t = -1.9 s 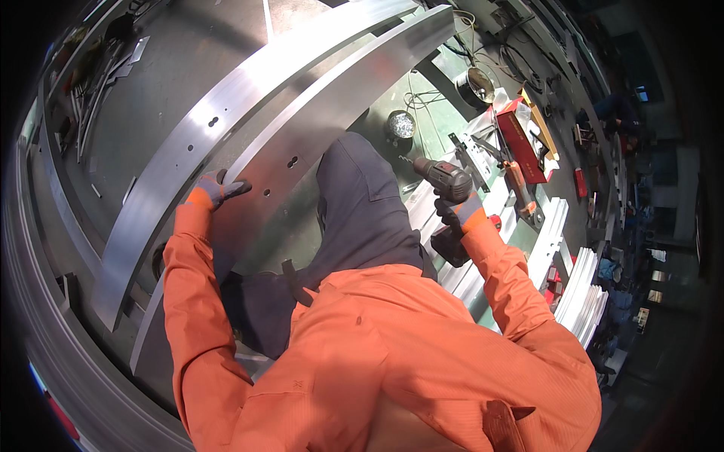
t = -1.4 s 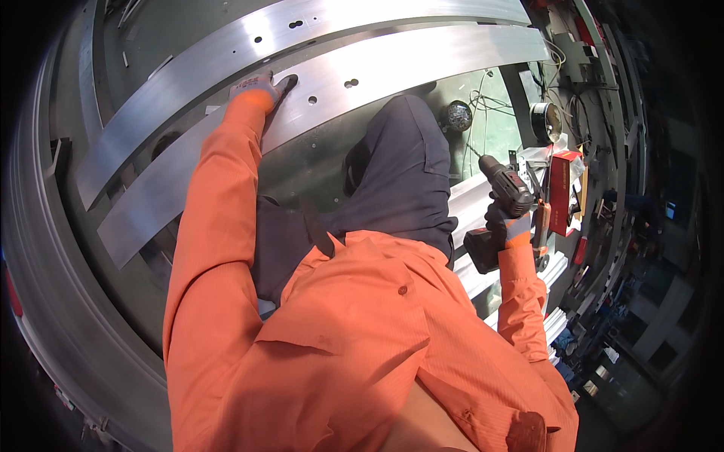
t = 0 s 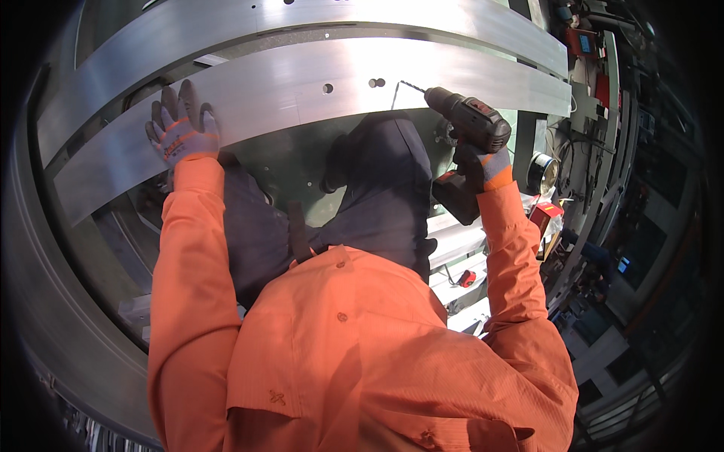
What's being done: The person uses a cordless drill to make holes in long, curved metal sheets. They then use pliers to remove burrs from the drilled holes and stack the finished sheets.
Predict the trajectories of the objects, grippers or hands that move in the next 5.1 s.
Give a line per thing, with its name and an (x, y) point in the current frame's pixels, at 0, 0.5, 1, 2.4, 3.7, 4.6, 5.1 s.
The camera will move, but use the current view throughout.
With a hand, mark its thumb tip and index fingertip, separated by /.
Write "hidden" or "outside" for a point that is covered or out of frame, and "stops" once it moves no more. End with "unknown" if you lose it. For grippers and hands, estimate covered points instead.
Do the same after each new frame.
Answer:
black cordless drill: (473, 127) (475, 127) (475, 110) (460, 161) (489, 83) (472, 63) (463, 104)
right hand: (460, 142)/(455, 124) (459, 142)/(453, 116) (438, 106)/(439, 100) (457, 172)/(452, 155) (478, 113)/(465, 95) (455, 82)/(442, 78) (476, 115)/(469, 107)

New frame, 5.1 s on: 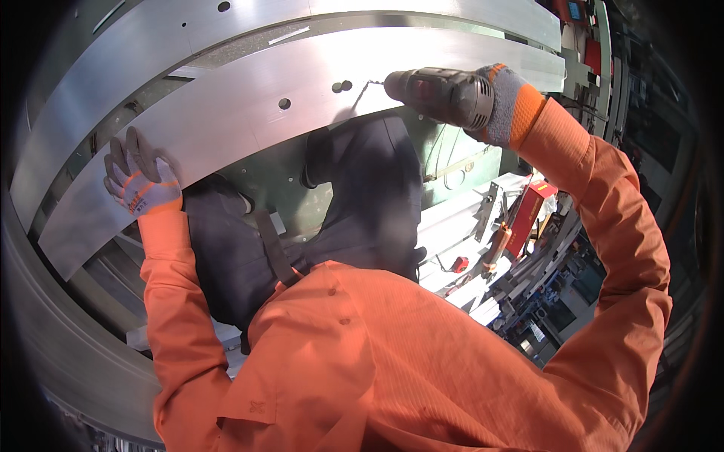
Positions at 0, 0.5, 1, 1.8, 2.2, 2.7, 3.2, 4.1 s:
black cordless drill: (447, 97) (450, 96) (454, 101) (457, 82) (455, 104) (369, 136) (350, 124) (329, 127)
left hand: (155, 159)/(134, 128) (157, 154)/(137, 124) (157, 157)/(138, 126) (158, 151)/(135, 122) (162, 153)/(138, 126) (165, 144)/(138, 118) stops
right hand: (463, 110)/(454, 100) (455, 120)/(446, 106) (452, 137)/(442, 122) (441, 127)/(434, 109) (448, 139)/(430, 100) (377, 178)/(346, 128) (357, 169)/(322, 118) (337, 150)/(319, 136)

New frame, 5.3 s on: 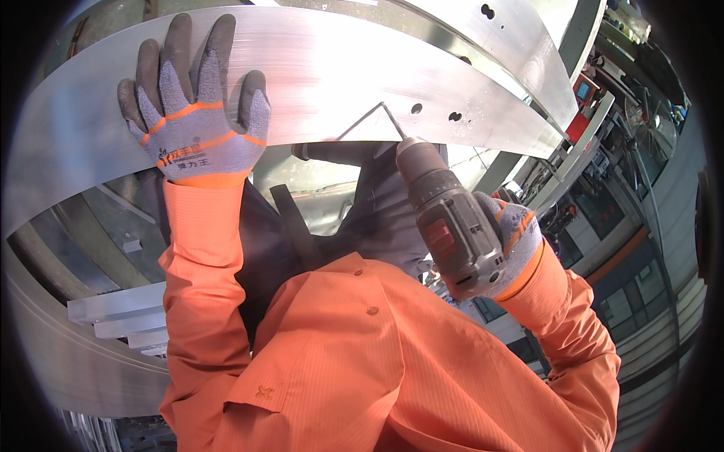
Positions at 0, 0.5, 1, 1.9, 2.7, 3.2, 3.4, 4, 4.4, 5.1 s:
black cordless drill: (450, 226) (486, 168) (491, 158) (506, 136) (454, 166) (497, 172) (472, 171) (477, 174) (451, 163) (465, 146)
right hand: (444, 267)/(439, 223) (483, 194)/(474, 167) (459, 184)/(442, 163) (458, 193)/(453, 157) (464, 168)/(456, 153) (478, 201)/(469, 190) (451, 211)/(449, 180) (454, 203)/(451, 180) (474, 187)/(472, 163) (454, 170)/(429, 146)

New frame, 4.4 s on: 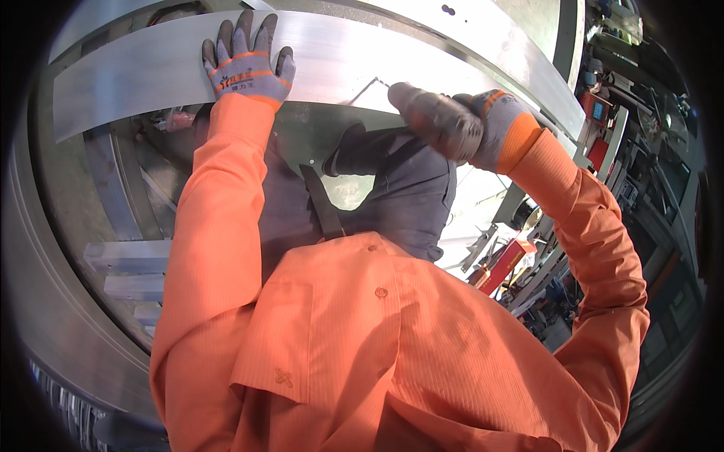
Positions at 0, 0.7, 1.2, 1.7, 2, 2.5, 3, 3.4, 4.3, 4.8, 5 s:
black cordless drill: (439, 122) (442, 97) (514, 155) (472, 239) (459, 225) (455, 231) (440, 256) (428, 245) (444, 253) (421, 263) (413, 270)
long aluminium profile with holes and slot: (424, 72) (424, 72) (424, 72) (424, 72) (424, 72) (424, 72) (423, 82) (423, 78) (441, 68) stops
left hand: (284, 51)/(276, 13) (288, 48)/(282, 10) (282, 51)/(275, 13) (274, 58)/(273, 17) (272, 60)/(272, 17) (269, 59)/(268, 19) (232, 49)/(228, 48) (269, 71)/(273, 68) (289, 8)/(285, 46) (274, 19)/(276, 63) (303, 128)/(292, 120)
right hand: (462, 140)/(458, 122) (438, 119)/(413, 101) (509, 184)/(498, 149) (461, 252)/(466, 241) (445, 235)/(449, 227) (442, 240)/(445, 236) (427, 260)/(427, 258) (415, 245)/(423, 232) (426, 263)/(432, 257) (409, 276)/(420, 262) (396, 284)/(413, 270)

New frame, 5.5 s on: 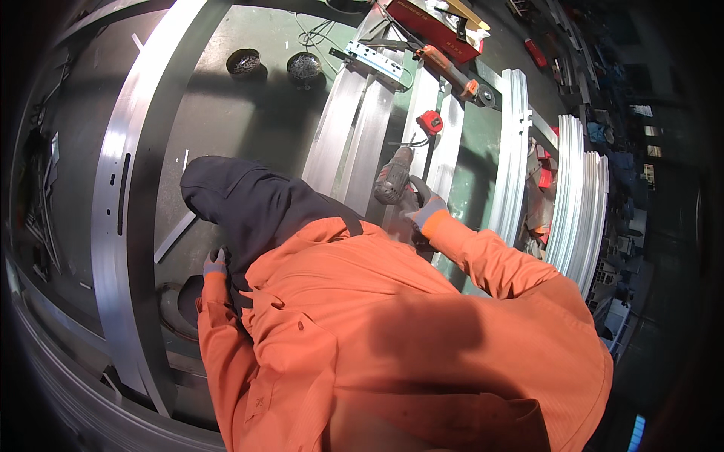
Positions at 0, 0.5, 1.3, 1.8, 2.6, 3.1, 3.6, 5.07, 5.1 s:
black cordless drill: (394, 183) (427, 200) (425, 198) (429, 193) hidden hidden hidden hidden hidden
long aluminium profile with holes and slot: (134, 194) (134, 194) (134, 194) (134, 194) (134, 194) (134, 194) (143, 202) (161, 191) (161, 192)
left hand: (220, 247)/(222, 247) (222, 247)/(224, 248) (212, 247)/(216, 248) (219, 250)/(219, 250) (225, 256)/(223, 258) (193, 259)/(187, 257) (153, 285)/(121, 281) (177, 275)/(142, 259) (178, 275)/(143, 259)
right hand: (404, 212)/(410, 178) (420, 212)/(429, 201) (418, 205)/(420, 198) (429, 201)/(436, 200) (310, 156)/(315, 164) (307, 163)/(312, 171) (308, 160)/(313, 171) (303, 164)/(310, 175) (303, 164)/(310, 176)

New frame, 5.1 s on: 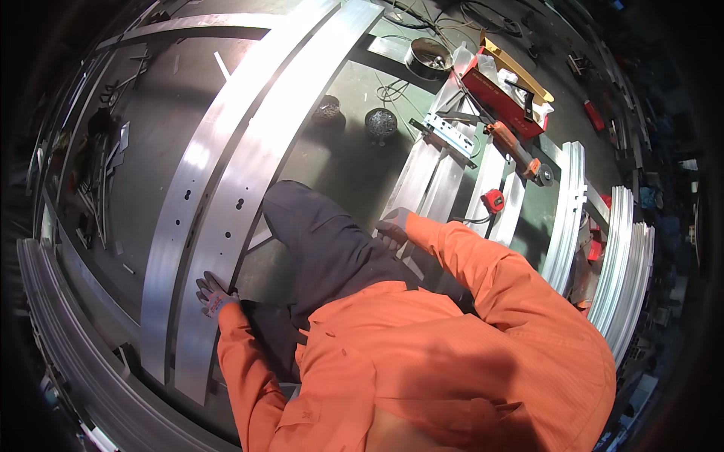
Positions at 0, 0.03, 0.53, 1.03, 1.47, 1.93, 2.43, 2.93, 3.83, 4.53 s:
pair of metal try squares: (458, 114) (458, 114) (458, 114) (458, 114) (458, 114) (458, 114) (458, 114) (459, 122) (443, 110) (483, 170)
left hand: (234, 296)/(204, 273) (235, 296)/(204, 273) (235, 294)/(203, 277) (247, 311)/(209, 288) (243, 258)/(236, 253) (287, 199)/(286, 194) (274, 174)/(275, 172) (286, 140)/(287, 143) (378, 112)/(383, 113) (459, 66)/(451, 71)
right hand: (374, 225)/(379, 237) (374, 226)/(379, 238) (369, 230)/(378, 238) (377, 237)/(381, 245) (375, 258)/(385, 259) (445, 148)/(441, 161) (439, 154)/(438, 162) (444, 157)/(439, 167) (392, 119)/(397, 123) (440, 216)/(435, 214)

